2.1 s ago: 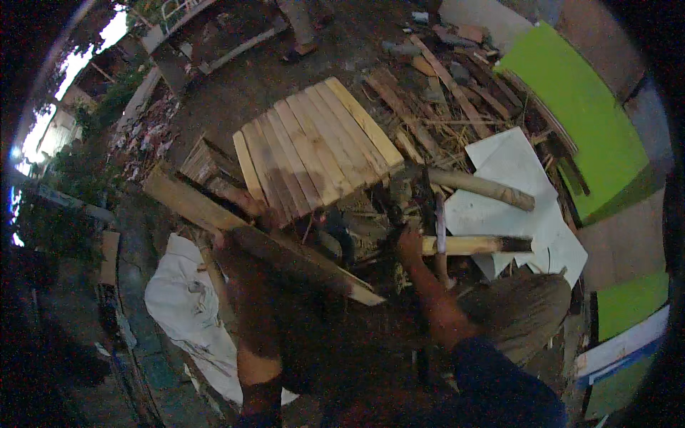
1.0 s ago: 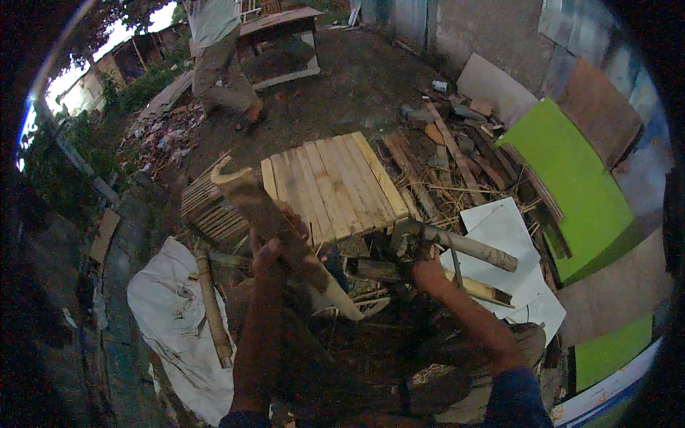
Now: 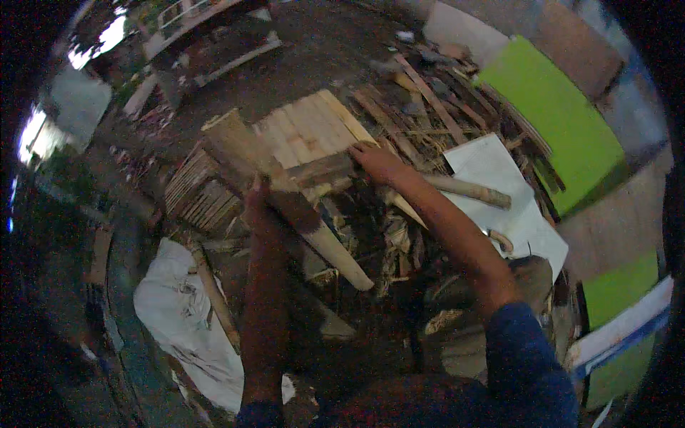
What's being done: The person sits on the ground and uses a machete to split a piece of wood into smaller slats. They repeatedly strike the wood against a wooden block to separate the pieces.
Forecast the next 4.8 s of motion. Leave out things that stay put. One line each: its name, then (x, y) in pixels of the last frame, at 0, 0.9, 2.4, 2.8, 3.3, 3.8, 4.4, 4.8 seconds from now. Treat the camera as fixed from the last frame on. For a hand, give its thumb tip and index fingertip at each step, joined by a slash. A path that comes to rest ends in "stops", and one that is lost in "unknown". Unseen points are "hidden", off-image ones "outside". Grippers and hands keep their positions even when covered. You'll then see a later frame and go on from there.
split bamboo piece: (284, 196) (299, 82) (212, 102) (220, 118) (225, 126) (214, 134) (220, 146) (222, 149)
machete: (495, 235) (459, 228) (332, 164) (345, 167) (351, 174) (358, 156) (354, 181) (358, 180)
left hand: (257, 185)/(269, 179) (248, 37)/(253, 35) (141, 98)/(198, 53) (120, 126)/(179, 70) (110, 159)/(174, 80) (112, 157)/(157, 97) (126, 151)/(152, 113) (130, 147)/(152, 122)
right hand: (358, 175)/(351, 150) (481, 242)/(486, 232) (338, 208)/(350, 200) (343, 205)/(353, 194) (353, 210)/(363, 200) (362, 206)/(373, 200) (350, 217)/(361, 205) (358, 207)/(368, 207)

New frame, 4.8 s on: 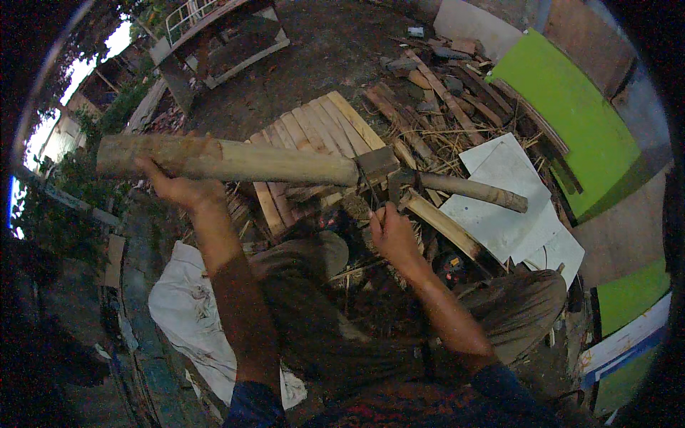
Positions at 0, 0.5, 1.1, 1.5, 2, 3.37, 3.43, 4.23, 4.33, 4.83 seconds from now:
split bamboo piece: (230, 162) (270, 160) (246, 135) (228, 119) (242, 111) (236, 123) (229, 116) (238, 100) (236, 102) (234, 105)
machete: (369, 193) (436, 144) (432, 133) (374, 160) (351, 140) (370, 181) (366, 158) (370, 182) stops
left hand: (136, 165)/(158, 137) (158, 180)/(185, 138) (123, 132)/(155, 98) (132, 113)/(163, 67) (178, 74)/(203, 54) (171, 105)/(190, 72) (168, 99)/(188, 67) (203, 86)/(197, 50) (204, 90)/(196, 55) (194, 97)/(202, 63)
right hand: (372, 216)/(383, 215) (418, 170)/(418, 180) (395, 176)/(406, 169) (376, 211)/(386, 204) (363, 204)/(376, 189) (378, 229)/(386, 218) (374, 216)/(385, 201) (393, 229)/(397, 214) (374, 241)/(386, 225) (378, 234)/(386, 225)

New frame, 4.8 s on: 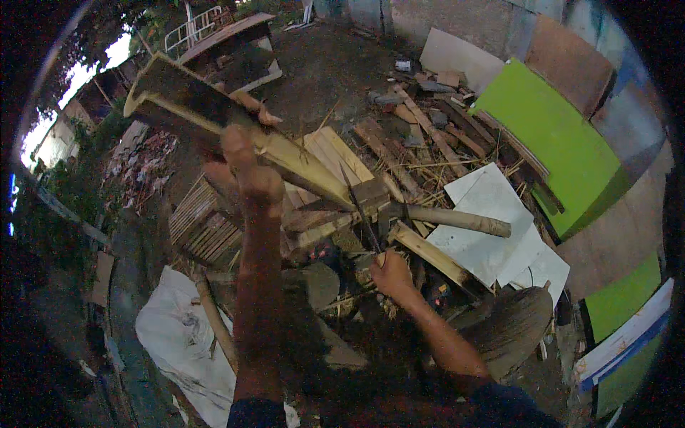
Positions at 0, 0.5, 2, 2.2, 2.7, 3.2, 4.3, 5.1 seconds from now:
split bamboo piece: (255, 139) (266, 119) (338, 91) (336, 87) (324, 106) (312, 91) (339, 104) (340, 78)
machete: (363, 216) (373, 154) outside outside outside outside (296, 1) outside
left hand: (221, 127)/(225, 95) (209, 90)/(239, 62) unknown
right hand: (370, 263)/(377, 255) (373, 230)/(381, 213) (383, 71)/(396, 70) (392, 75)/(395, 72) (373, 99)/(371, 71) (381, 86)/(380, 58) (371, 87)/(372, 67) (390, 61)/(389, 51)

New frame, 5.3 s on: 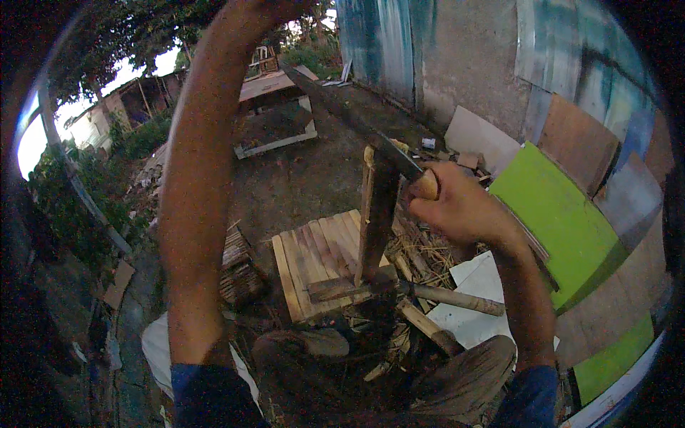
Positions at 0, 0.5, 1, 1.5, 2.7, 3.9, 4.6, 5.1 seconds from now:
split bamboo piece: (376, 214) (379, 212) (384, 206) (382, 180) (373, 174) (374, 197) (388, 190) (391, 194)
machete: (362, 128) (362, 129) (375, 135) (424, 96) (369, 130) (368, 199) (379, 204) (377, 215)
left hand: outside (359, 16)/outside (350, 82)/(334, 91) unknown
right hand: (424, 208)/(426, 200) (424, 198)/(430, 192) (428, 174)/(432, 160) (426, 148)/(429, 134) (417, 165)/(415, 145) (406, 227)/(407, 204) (412, 232)/(415, 212) (414, 241)/(417, 227)

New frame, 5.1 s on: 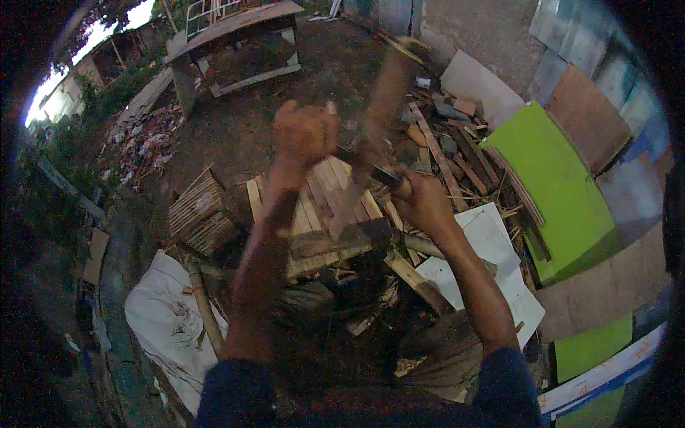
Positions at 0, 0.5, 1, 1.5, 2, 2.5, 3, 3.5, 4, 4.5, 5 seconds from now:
split bamboo piece: (375, 134) (422, 117) (353, 128) (367, 135) (339, 127) (309, 127) (266, 153) (255, 182) (257, 182) (249, 200) (252, 195)
machete: (355, 160) (412, 116) (343, 162) (346, 178) (348, 200) (335, 199) (324, 195) (369, 226) (367, 227) (336, 235) (336, 228)
bamboo offcut with dark end: hidden hidden hidden hidden hidden hidden (388, 131) (422, 236) (434, 269) stops
left hand: (333, 105)/(323, 119) (369, 58)/(353, 82) (306, 113)/(302, 129) (320, 146)/(320, 159) (311, 152)/(303, 152) (292, 137)/(302, 128) (254, 137)/(278, 129) (213, 164)/(249, 146) (209, 187)/(253, 165) (223, 224)/(260, 180) (230, 226)/(267, 184)
right hand: (401, 193)/(405, 176) (466, 171)/(467, 151) (389, 191)/(393, 166) (396, 222)/(395, 199) (380, 223)/(384, 207) (359, 237)/(365, 224) (336, 244)/(344, 236) (369, 269)/(382, 266) (366, 276)/(376, 269) (349, 286)/(356, 275) (349, 284)/(357, 272)

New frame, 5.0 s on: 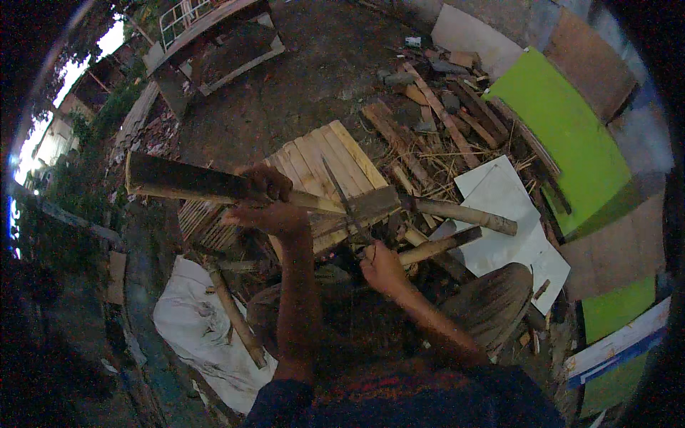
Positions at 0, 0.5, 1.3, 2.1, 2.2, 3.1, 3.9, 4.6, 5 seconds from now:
split bamboo piece: (241, 189) (236, 191) (251, 157) (241, 172) (231, 173) (241, 181) (243, 172) (238, 217) (296, 227)
machete: (345, 203) (341, 190) (359, 209) (307, 126) (326, 184) (337, 188) (350, 215) (376, 204) (447, 188)
left hand: (223, 226)/(255, 174) (217, 221)/(249, 168) (250, 169)/(258, 161) (267, 189)/(271, 189) (267, 190)/(271, 190) (274, 198)/(281, 193) (272, 189)/(277, 189) (229, 209)/(233, 202) (241, 245)/(250, 233)
right hand: (365, 259)/(372, 247) (363, 257)/(371, 239) (368, 256)/(379, 249) (345, 227)/(347, 223) (347, 231)/(352, 231) (361, 238)/(363, 233) (362, 245)/(366, 237) (376, 246)/(380, 258) (417, 200)/(420, 209)

